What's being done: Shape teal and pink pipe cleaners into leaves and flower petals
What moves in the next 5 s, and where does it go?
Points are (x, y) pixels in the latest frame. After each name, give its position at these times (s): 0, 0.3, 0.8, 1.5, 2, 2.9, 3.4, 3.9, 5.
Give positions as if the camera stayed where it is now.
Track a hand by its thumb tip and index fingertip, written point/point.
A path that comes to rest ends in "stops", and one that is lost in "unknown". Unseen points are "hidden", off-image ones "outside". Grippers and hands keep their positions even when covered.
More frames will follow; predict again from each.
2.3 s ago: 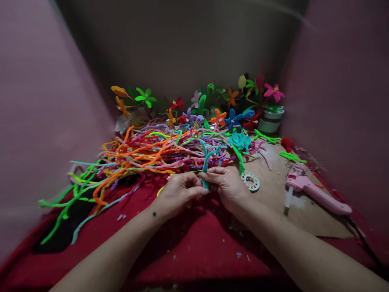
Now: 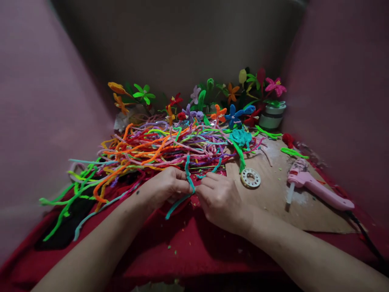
teal pipe cleaner: (192, 188) (194, 182) (195, 177) (197, 174) (198, 175) (198, 188) (197, 181) (199, 184) (196, 177)
left hand: (194, 191)/(185, 192) (193, 180)/(191, 183) (196, 182)/(190, 192) (192, 179)/(196, 179) (194, 177)/(195, 177) (196, 182)/(193, 187) (196, 178)/(193, 183) (198, 173)/(193, 176) (199, 173)/(196, 182)
right hand: (199, 192)/(202, 203) (200, 183)/(198, 191) (198, 188)/(199, 196) (200, 181)/(204, 190) (200, 181)/(197, 189) (198, 185)/(199, 192) (195, 181)/(197, 191) (194, 179)/(196, 191) (192, 184)/(191, 197)

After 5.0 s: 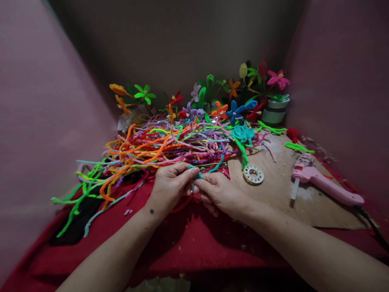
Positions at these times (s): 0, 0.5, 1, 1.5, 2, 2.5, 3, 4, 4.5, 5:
teal pipe cleaner: (198, 174) (196, 181) (197, 177) (196, 174) (195, 177) (198, 184) (204, 169) (211, 165) (207, 167) (201, 173)
left hand: (201, 170)/(198, 179) (198, 169)/(193, 181) (198, 167)/(195, 178) (194, 164)/(191, 174) (193, 163)/(190, 172) (199, 170)/(193, 179) (202, 168)/(198, 168) (206, 184)/(210, 179) (202, 183)/(211, 183) (199, 183)/(202, 186)
right hand: (194, 181)/(193, 194) (195, 178)/(192, 190) (196, 183)/(193, 196) (196, 182)/(192, 190) (194, 185)/(187, 189) (196, 176)/(192, 191) (199, 171)/(198, 174) (207, 164)/(207, 166) (204, 172)/(203, 174) (201, 179)/(201, 180)

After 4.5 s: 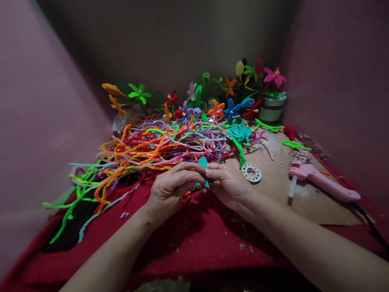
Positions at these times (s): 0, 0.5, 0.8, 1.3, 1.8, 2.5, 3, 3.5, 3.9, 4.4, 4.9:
teal pipe cleaner: (204, 167) (198, 173) (198, 174) (194, 173) (198, 171) (198, 173) (200, 174) (198, 174) (204, 178) (205, 177) (197, 169)
left hand: (199, 184)/(208, 184) (195, 184)/(199, 187) (195, 187)/(197, 192) (197, 189)/(200, 195) (199, 180)/(192, 164) (204, 182)/(199, 177) (204, 189)/(206, 169) (205, 190)/(205, 169) (207, 190)/(207, 167) (207, 184)/(205, 185) (195, 176)/(192, 180)
right hand: (200, 172)/(199, 174) (198, 180)/(198, 181) (196, 180)/(198, 183) (200, 187)/(200, 188) (195, 178)/(195, 176) (193, 180)/(197, 184) (197, 179)/(199, 182) (196, 173)/(197, 179) (203, 166)/(206, 171) (204, 163)/(208, 171) (197, 179)/(198, 186)

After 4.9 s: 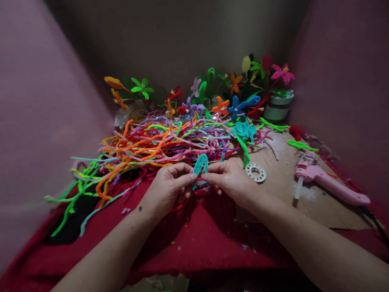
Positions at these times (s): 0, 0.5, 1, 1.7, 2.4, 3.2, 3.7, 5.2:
teal pipe cleaner: (201, 167) (202, 167) (200, 167) (198, 170) (200, 169) (201, 165) (208, 174) (202, 166)
left hand: (199, 174)/(195, 178) (204, 177)/(198, 181) (203, 178)/(198, 181) (203, 178)/(197, 179) (204, 178)/(197, 180) (201, 172)/(200, 173) (209, 182)/(204, 186) (203, 175)/(199, 172)
right hand: (200, 177)/(201, 184) (204, 166)/(208, 168) (205, 170)/(203, 174) (206, 175)/(201, 180) (208, 173)/(204, 177) (203, 167)/(202, 175) (205, 162)/(209, 169) (201, 170)/(202, 174)

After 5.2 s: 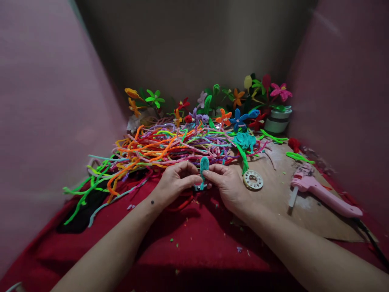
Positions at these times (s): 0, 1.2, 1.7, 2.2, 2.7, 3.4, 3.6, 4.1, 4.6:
teal pipe cleaner: (204, 170) (197, 190) (201, 189) (201, 186) (198, 191) (196, 190) (195, 186) (199, 183) (196, 183)
left hand: (203, 178)/(200, 175) (198, 180)/(196, 185) (202, 178)/(198, 184) (203, 182)/(199, 189) (200, 181)/(195, 188) (199, 186)/(193, 192) (199, 183)/(197, 187) (199, 174)/(196, 182) (200, 180)/(197, 186)
right hand: (202, 173)/(203, 176) (195, 184)/(197, 189) (200, 184)/(201, 187) (204, 188)/(204, 191) (202, 190)/(201, 193) (192, 195)/(194, 200) (192, 190)/(196, 196) (193, 186)/(198, 195) (193, 189)/(197, 194)

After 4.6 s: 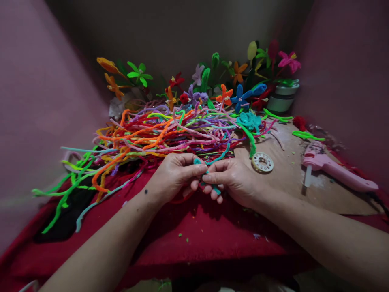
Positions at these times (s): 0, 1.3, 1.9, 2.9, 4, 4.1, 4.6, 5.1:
teal pipe cleaner: (204, 170) (209, 174) (209, 158) (215, 157) (212, 161) (214, 157) stops
right hand: (201, 177)/(205, 182) (205, 179)/(207, 185) (216, 151)/(212, 168) (213, 160)/(217, 167) (215, 152)/(218, 166) (210, 158)/(213, 165) (214, 157)/(214, 166) (211, 160)/(214, 165)

